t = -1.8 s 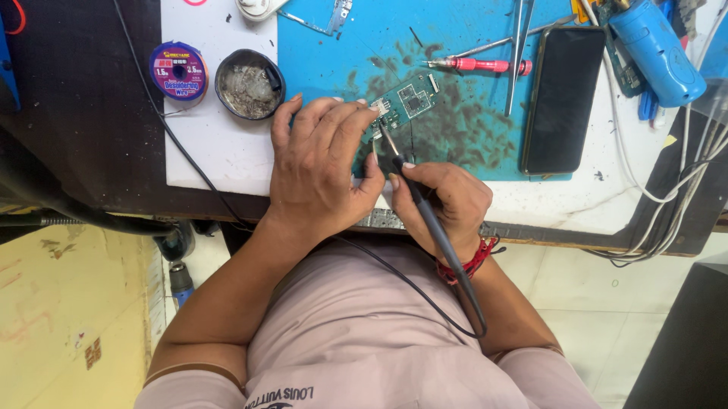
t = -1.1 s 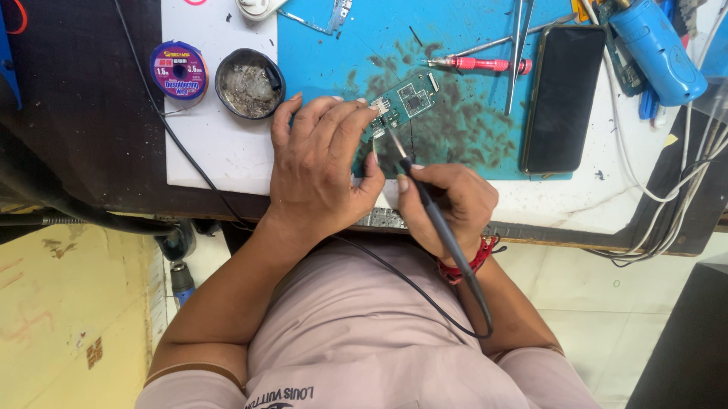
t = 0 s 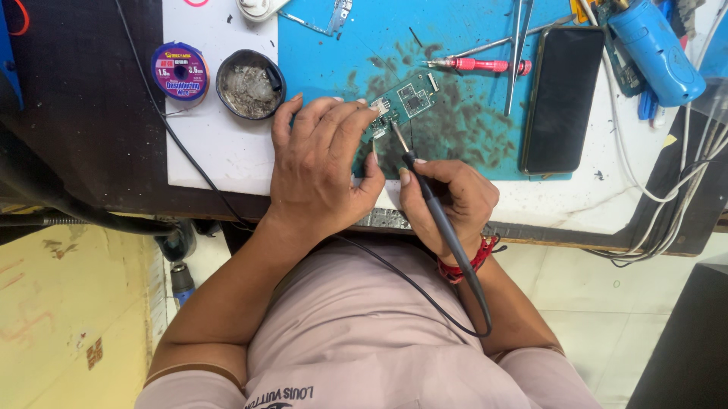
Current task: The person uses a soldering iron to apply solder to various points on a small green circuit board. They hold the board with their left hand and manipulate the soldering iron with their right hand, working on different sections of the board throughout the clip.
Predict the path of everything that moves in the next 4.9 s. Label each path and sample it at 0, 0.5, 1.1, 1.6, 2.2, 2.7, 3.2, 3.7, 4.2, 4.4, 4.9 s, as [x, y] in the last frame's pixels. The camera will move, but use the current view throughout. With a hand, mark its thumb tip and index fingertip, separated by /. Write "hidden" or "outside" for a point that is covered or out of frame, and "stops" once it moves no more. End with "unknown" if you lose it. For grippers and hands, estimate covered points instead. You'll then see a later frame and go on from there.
dark-handled soldering iron: [435, 207] [434, 207] [452, 209] [444, 213] [443, 214] [443, 211] [442, 209] [440, 207] stops

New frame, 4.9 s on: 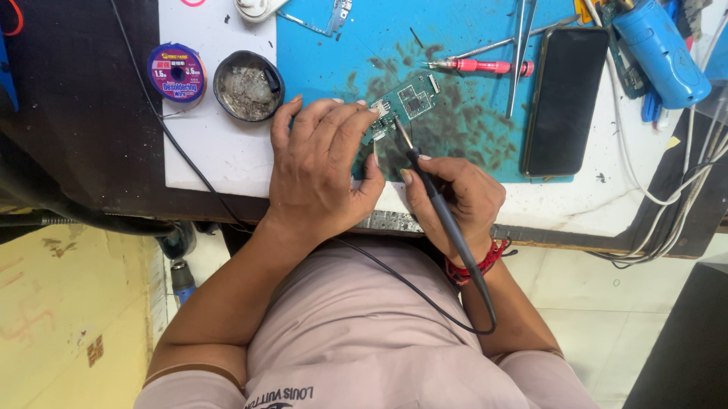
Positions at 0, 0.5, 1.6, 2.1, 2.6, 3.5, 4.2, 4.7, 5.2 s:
dark-handled soldering iron: [439, 204] [439, 204] [457, 208] [453, 219] [448, 217] stops
small green circuit board: [398, 108] [397, 108] [384, 144] [393, 149] [394, 133] stops
left hand: [370, 157]/[371, 112] [371, 158]/[372, 112] [359, 151]/[380, 118] [366, 169]/[372, 128] [374, 156]/[374, 119] [374, 156]/[379, 122] [373, 156]/[373, 131] [372, 155]/[374, 123] [374, 158]/[378, 117]
right hand: [407, 171]/[425, 162] [407, 170]/[425, 161] [428, 171]/[444, 163] [421, 183]/[436, 179] [415, 182]/[429, 175] [414, 178]/[426, 174] stops

